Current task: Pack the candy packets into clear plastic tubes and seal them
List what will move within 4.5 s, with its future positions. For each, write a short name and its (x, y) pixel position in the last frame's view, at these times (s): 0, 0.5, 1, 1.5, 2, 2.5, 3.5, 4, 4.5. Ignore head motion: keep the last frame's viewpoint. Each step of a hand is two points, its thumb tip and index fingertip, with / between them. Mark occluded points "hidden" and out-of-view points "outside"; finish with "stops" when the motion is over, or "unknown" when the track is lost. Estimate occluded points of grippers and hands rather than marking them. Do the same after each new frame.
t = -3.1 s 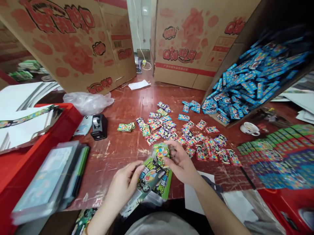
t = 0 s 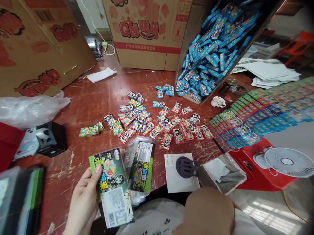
clear plastic tube with green and black label: (112, 187) (103, 190) (103, 189) (111, 188) (111, 185) (78, 215) (110, 194) (129, 198) (126, 201)
red candy packet: (167, 141) (167, 141) (167, 141) (167, 141) (167, 141) (166, 142) (160, 142) (139, 148) (127, 160)
left hand: (106, 168)/(105, 164) (100, 168)/(108, 165) (100, 172)/(100, 167) (104, 173)/(107, 168) (97, 169)/(107, 164) (107, 173)/(101, 170) (107, 169)/(113, 165) (126, 174)/(132, 165) (124, 176)/(131, 167)

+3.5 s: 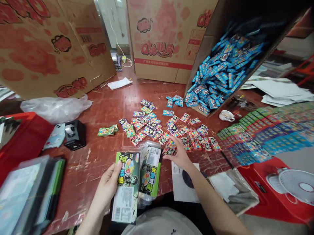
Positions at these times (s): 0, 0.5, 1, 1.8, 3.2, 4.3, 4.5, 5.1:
clear plastic tube with green and black label: (126, 187) (142, 193) (140, 194) (84, 204) (144, 196) (140, 178) (139, 175) (143, 201)
red candy packet: (170, 148) (155, 148) (143, 158) (98, 170) hidden hidden hidden hidden
purple candy packet: hidden hidden hidden (151, 129) (139, 159) hidden hidden hidden
blue candy packet: (168, 113) (168, 113) (168, 113) (168, 113) (168, 113) (162, 109) (160, 128) (141, 165)
left hand: (125, 164)/(128, 163) (141, 171)/(145, 164) (140, 172)/(144, 165) (111, 171)/(115, 165) (139, 172)/(141, 168) unknown
right hand: (164, 155)/(168, 138) (157, 141)/(156, 134) (149, 160)/(148, 155) (148, 134)/(153, 130) (145, 159)/(144, 157) (161, 107)/(161, 104) (159, 119)/(154, 117) (140, 168)/(137, 163)

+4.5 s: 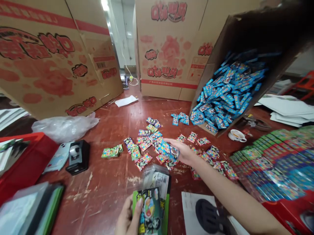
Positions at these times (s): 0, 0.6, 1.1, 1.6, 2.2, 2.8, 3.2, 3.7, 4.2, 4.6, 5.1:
clear plastic tube with green and black label: (149, 215) outside outside outside outside outside outside outside outside outside (192, 219)
blue candy packet: (168, 150) (148, 200) (140, 215) hidden hidden hidden hidden hidden hidden hidden hidden
left hand: (144, 201)/(145, 194) (147, 220)/(147, 208) outside/(134, 220) (133, 234)/(130, 231) (135, 223)/(137, 223) (160, 199)/(157, 195) (193, 209)/(191, 209) (191, 208)/(190, 207) (199, 218)/(190, 203) (191, 202)/(183, 194) (183, 219)/(173, 182)
right hand: (168, 143)/(163, 139) (151, 208)/(147, 200) (147, 219)/(144, 221) (147, 226)/(147, 221) (142, 218)/(143, 217) (190, 191)/(187, 187) (194, 193)/(194, 195) (192, 191)/(188, 177) (195, 209)/(191, 186) (193, 199)/(188, 186) (205, 234)/(200, 189)

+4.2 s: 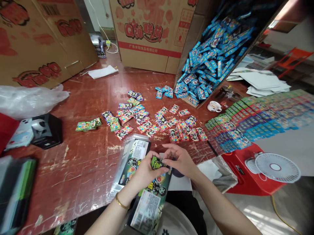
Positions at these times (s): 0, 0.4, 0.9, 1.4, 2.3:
clear plastic tube with green and black label: (152, 196) (151, 192) (156, 167) (135, 203) (124, 217)
left hand: (166, 168)/(161, 159) (160, 157)/(154, 153) (148, 168)/(138, 140) (144, 185)/(129, 170) (116, 180)/(118, 175)
right hand: (163, 162)/(162, 147) (162, 155)/(161, 148) (165, 176)/(168, 146) (154, 164)/(162, 149) (125, 176)/(134, 153)

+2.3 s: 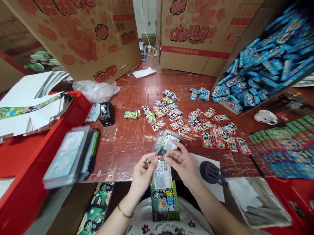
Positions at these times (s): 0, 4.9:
clear plastic tube with green and black label: (168, 144) (186, 164)
left hand: (157, 159)/(158, 156) (174, 145)/(167, 145)
right hand: (166, 157)/(173, 142) (192, 149)/(192, 157)

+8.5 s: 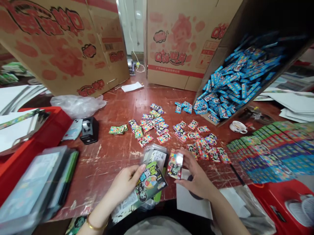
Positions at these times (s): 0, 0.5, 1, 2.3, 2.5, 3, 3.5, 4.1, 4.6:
clear plastic tube with green and black label: hidden (112, 186) (114, 180) (140, 192) (138, 189) (145, 186) (130, 182) (143, 180) (143, 180)
red candy packet: (175, 164) (182, 152) (182, 152) (182, 152) (182, 152) (182, 152) (183, 151) (169, 152) (174, 146)
green candy packet: (138, 133) (138, 133) (150, 142) (161, 153) (164, 163) (160, 164) hidden hidden hidden
right hand: (177, 177)/(181, 151) (137, 136)/(141, 129) (148, 143)/(148, 135) (164, 150)/(161, 139) (163, 155)/(163, 151) (155, 167)/(158, 159) (178, 158)/(178, 141) (171, 149)/(171, 138) (172, 137)/(170, 140)

